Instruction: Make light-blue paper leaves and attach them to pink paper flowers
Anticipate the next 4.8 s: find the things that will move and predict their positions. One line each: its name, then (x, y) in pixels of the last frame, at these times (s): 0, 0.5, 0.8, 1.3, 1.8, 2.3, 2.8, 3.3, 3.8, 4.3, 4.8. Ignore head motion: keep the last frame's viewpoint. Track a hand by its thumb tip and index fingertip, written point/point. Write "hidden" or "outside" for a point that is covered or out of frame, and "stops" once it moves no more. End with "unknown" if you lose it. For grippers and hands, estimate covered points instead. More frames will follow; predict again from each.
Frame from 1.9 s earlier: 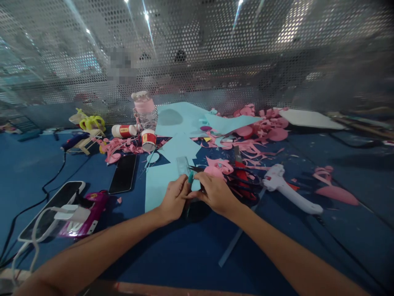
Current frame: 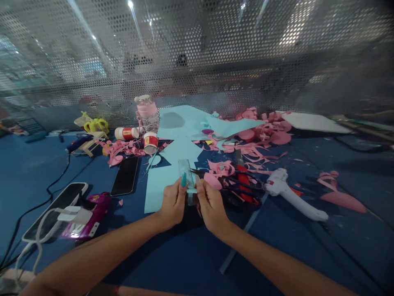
right hand: (197, 184)/(197, 196) (198, 183)/(198, 197) (198, 183)/(198, 197) (197, 183)/(199, 198) (197, 184)/(200, 199) (202, 184)/(199, 197) (197, 187)/(203, 202) (198, 189)/(200, 201) (199, 190)/(201, 203) (195, 187)/(201, 199) (196, 182)/(199, 194)

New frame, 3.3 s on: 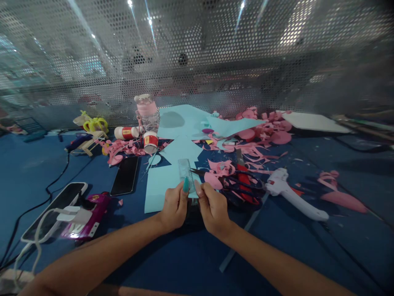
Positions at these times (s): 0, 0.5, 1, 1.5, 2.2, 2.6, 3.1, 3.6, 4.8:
left hand: (187, 188)/(193, 193) (187, 189)/(192, 197) (186, 186)/(186, 197) (190, 179)/(189, 188) (189, 180)/(189, 191) (189, 181)/(188, 193) (187, 184)/(187, 195) (188, 184)/(184, 196) (185, 186)/(189, 190)

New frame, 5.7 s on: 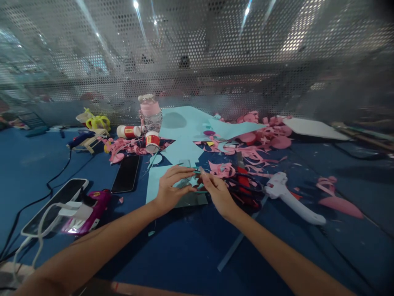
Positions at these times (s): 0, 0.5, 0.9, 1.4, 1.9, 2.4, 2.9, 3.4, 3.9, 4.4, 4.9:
small folded light-blue paper leaf: (193, 182) (194, 187) (197, 189) (194, 189) (193, 191) (193, 191) (193, 192) (191, 198) (195, 184) (193, 180) (195, 185)
left hand: (198, 189)/(195, 175) (197, 191)/(189, 186) (197, 204)/(195, 188) (188, 184)/(187, 192) (187, 185)/(189, 191) (185, 183)/(186, 190) (187, 188)/(190, 194) (188, 191)/(190, 198) (196, 190)/(198, 176) (195, 187)/(195, 174) (193, 191)/(197, 176)
right hand: (202, 175)/(196, 183) (197, 182)/(202, 193) (199, 182)/(201, 192) (196, 181)/(200, 193) (197, 185)/(200, 197) (198, 185)/(198, 193) (198, 186)/(202, 200) (197, 190)/(201, 205) (205, 182)/(200, 190) (198, 175)/(193, 184) (200, 182)/(205, 194)

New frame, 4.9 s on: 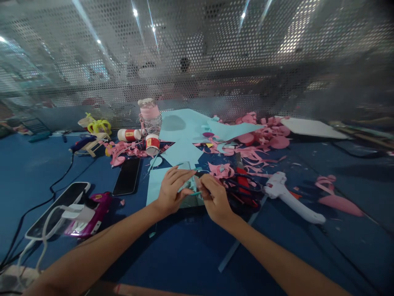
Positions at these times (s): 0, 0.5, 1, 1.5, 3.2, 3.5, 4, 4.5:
small folded light-blue paper leaf: (194, 186) (192, 193) (193, 196) (193, 195) (200, 186) (196, 185) (197, 193) (192, 195)
left hand: (192, 191)/(196, 177) (189, 187)/(190, 193) (188, 187)/(191, 193) (188, 185)/(188, 194) (197, 190)/(205, 180) (196, 192)/(199, 178) (190, 192)/(187, 172) (187, 189)/(190, 194)

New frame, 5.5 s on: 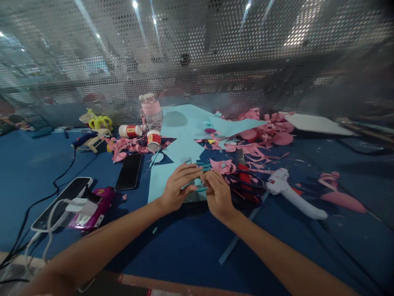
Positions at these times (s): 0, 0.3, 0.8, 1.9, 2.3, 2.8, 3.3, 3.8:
small folded light-blue paper leaf: (198, 182) (193, 177) (196, 181) (193, 193) (196, 182) (194, 189) (192, 192) (192, 191)
left hand: (197, 191)/(204, 173) (198, 187)/(194, 171) (200, 186)/(194, 177) (187, 182)/(193, 187) (198, 191)/(200, 175) (193, 193)/(193, 179) (187, 184)/(192, 188) (187, 184)/(193, 182)
right hand: (204, 180)/(202, 189) (205, 171)/(197, 178) (196, 182)/(197, 186) (197, 182)/(203, 196) (205, 179)/(205, 188) (200, 181)/(202, 193) (198, 184)/(200, 196) (197, 183)/(196, 193)

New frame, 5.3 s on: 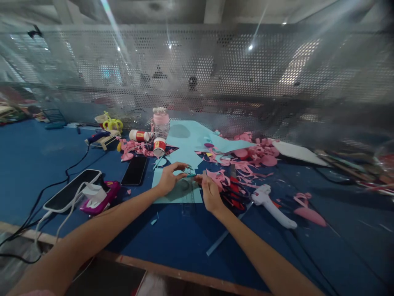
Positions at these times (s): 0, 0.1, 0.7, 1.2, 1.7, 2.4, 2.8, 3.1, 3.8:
small folded light-blue paper leaf: (191, 177) (191, 177) (196, 177) (198, 181) (199, 183) (199, 178) (202, 175) (201, 178) (197, 172)
thin light-blue paper stem: (159, 162) (159, 162) (159, 162) (160, 160) (160, 157) (193, 163) (196, 169) (200, 172) (203, 183)
left hand: (187, 174)/(187, 166) (187, 173)/(189, 166) (188, 175)/(190, 168) (167, 160)/(163, 153) (160, 164)/(162, 156) (192, 178)/(189, 173) (196, 181)/(189, 179) (198, 185)/(190, 182) unknown
right hand: (203, 178)/(193, 179) (200, 178)/(193, 183) (203, 175)/(199, 171) (199, 178)/(201, 173) (199, 177)/(199, 177) (201, 176)/(202, 173) (205, 174)/(204, 173) (204, 175)/(201, 173) (203, 174)/(201, 172)

